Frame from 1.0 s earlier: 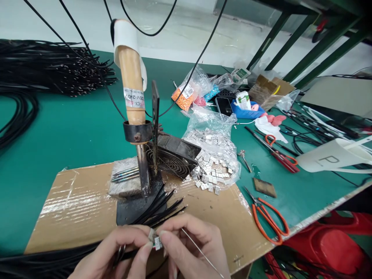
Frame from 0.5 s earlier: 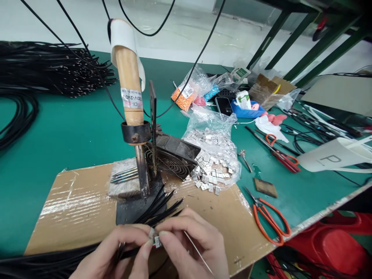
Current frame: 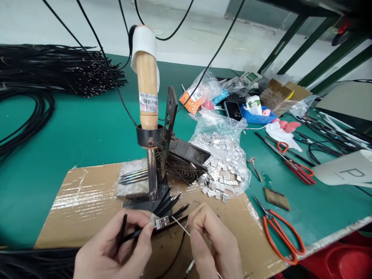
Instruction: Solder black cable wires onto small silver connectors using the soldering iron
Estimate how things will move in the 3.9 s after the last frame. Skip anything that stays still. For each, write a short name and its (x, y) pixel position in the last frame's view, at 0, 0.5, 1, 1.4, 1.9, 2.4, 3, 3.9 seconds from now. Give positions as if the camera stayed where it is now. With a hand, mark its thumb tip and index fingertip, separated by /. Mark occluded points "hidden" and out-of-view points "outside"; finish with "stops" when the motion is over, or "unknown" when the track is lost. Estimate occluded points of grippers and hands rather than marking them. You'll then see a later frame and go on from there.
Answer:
black cable with silver connector: (160, 222) (156, 207) (155, 202) (155, 201) (155, 202) (156, 203) stops
thin silver solder wire: (185, 230) (185, 245) (184, 240) (184, 239) (183, 239) stops
left hand: (169, 211)/(150, 217) (150, 209)/(147, 215) (147, 201)/(145, 208) (147, 205)/(146, 210) (145, 205)/(145, 212) (150, 203)/(146, 213) (150, 206)/(148, 216) (149, 209)/(148, 214)
right hand: (197, 222)/(197, 249) (176, 226)/(176, 238) (171, 223)/(171, 229) (173, 221)/(174, 232) (170, 223)/(171, 235) (171, 219)/(172, 232) (170, 216)/(168, 230) (169, 216)/(167, 229)

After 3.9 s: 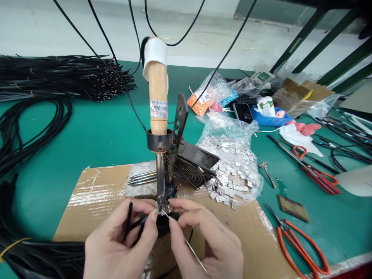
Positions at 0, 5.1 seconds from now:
thin silver solder wire: (188, 244) outside
right hand: (176, 221)/(175, 234) (174, 251)/(168, 256)

